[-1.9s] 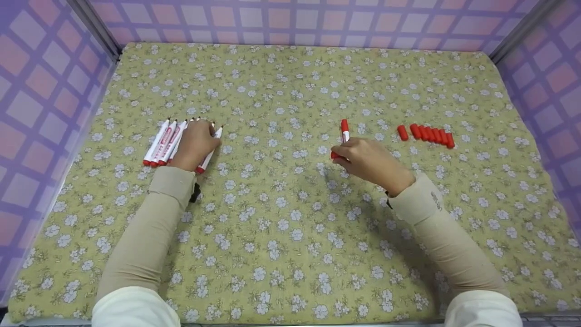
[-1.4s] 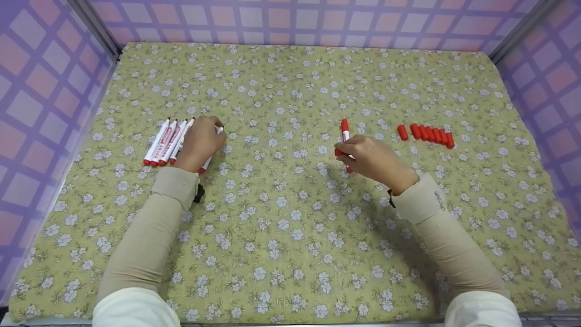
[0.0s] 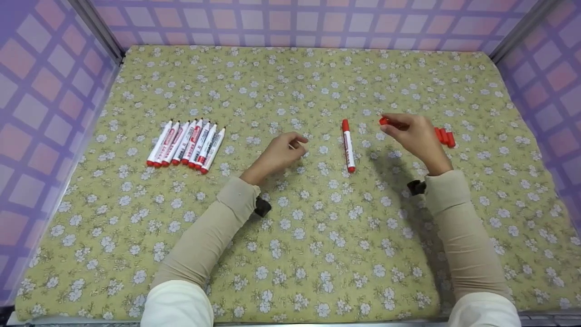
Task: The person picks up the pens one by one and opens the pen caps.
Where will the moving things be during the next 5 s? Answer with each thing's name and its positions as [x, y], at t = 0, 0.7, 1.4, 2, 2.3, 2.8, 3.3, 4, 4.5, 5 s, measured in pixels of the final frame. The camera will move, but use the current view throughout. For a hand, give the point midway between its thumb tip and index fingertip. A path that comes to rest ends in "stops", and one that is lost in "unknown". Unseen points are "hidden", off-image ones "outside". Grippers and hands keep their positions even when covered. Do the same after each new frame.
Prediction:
red marker cap: [386, 121] [420, 119] [450, 124] [460, 135] [459, 137] [456, 138] stops
white marker with red end: [349, 151] [349, 151] [349, 151] [349, 151] [349, 151] [345, 145] [343, 153] [340, 146] stops
left hand: [304, 143] [326, 143] [339, 140] [344, 139] [346, 142] [348, 142] [346, 140] [346, 140] stops
right hand: [377, 119] [414, 114] [445, 118] [455, 130] stops

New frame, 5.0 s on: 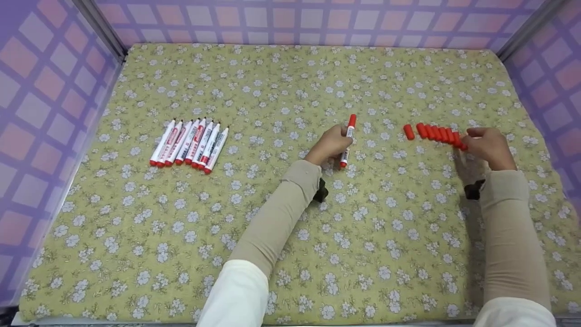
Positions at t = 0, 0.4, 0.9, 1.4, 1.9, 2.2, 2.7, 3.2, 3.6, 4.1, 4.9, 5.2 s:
white marker with red end: [347, 147] [347, 144] [346, 139] [344, 130] [339, 136] [338, 138] [335, 142] [333, 145] [333, 147] [331, 149] [327, 150] [323, 150]
red marker cap: [352, 120] [355, 118] [361, 109] [365, 112] [367, 129] [363, 136] [355, 142] [347, 146] [342, 148] stops
left hand: [348, 136] [347, 133] [349, 124] [348, 122] [356, 130] [353, 136] [344, 141] [337, 145] [332, 148] [333, 148] [333, 152] [329, 151]

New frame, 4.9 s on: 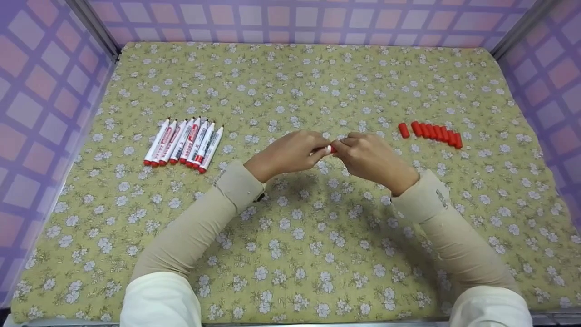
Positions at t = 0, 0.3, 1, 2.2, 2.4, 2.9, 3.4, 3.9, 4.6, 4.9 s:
white marker with red end: [321, 149] [318, 149] [286, 140] [195, 118] [183, 120] [158, 125] [151, 133] [149, 137] [141, 151] [138, 158]
red marker cap: [334, 149] [335, 148] [335, 148] [335, 149] [335, 149] [334, 151] [334, 152] [334, 152] [340, 153] [351, 149]
left hand: [328, 150] [323, 149] [295, 138] [203, 108] [188, 110] [160, 117] [150, 127] [148, 131] [151, 120] [170, 116]

